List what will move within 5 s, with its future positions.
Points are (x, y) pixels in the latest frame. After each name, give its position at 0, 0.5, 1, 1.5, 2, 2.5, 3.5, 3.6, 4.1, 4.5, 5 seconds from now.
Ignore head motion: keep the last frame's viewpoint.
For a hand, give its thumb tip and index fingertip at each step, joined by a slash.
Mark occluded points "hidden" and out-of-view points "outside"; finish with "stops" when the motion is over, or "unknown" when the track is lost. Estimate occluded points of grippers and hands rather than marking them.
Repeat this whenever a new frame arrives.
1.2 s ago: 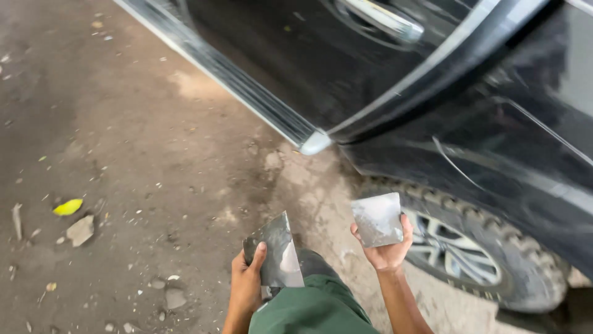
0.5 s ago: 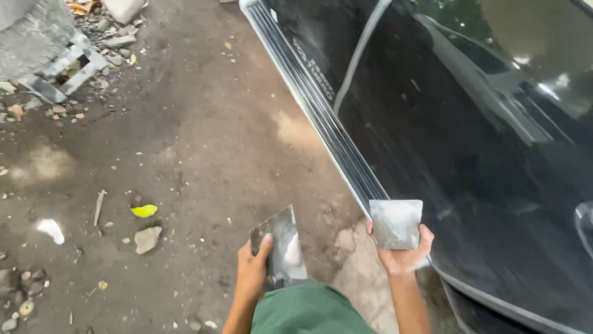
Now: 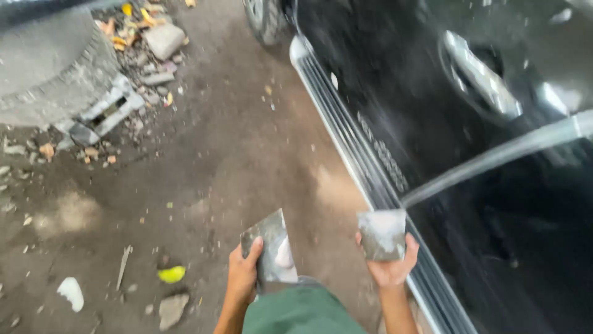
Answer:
large metal plate with body filler: (271, 248) (257, 78) outside outside outside outside outside outside outside stops
small metal putty spreader: (383, 234) (327, 90) outside outside outside outside outside outside outside outside outside
left hand: (258, 240)/(265, 237) (250, 66)/(257, 72) outside outside outside outside outside outside outside stops
right hand: (412, 237)/(389, 218) (344, 83)/(332, 79) outside outside outside outside outside outside outside outside outside

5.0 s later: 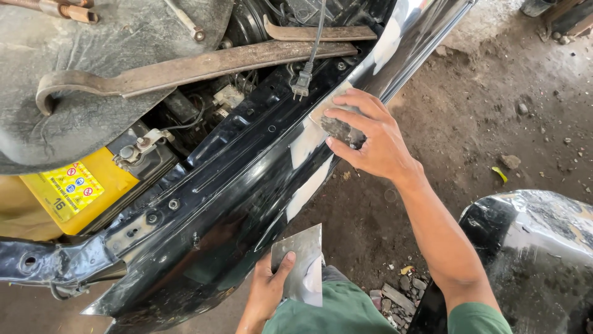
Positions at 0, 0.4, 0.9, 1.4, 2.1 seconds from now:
small metal putty spreader: (340, 116) (343, 130) (349, 110) (334, 128) (329, 149)
right hand: (331, 144)/(328, 114) (336, 151)/(332, 124) (339, 135)/(337, 107) (326, 156)/(323, 128) (323, 171)/(318, 144)

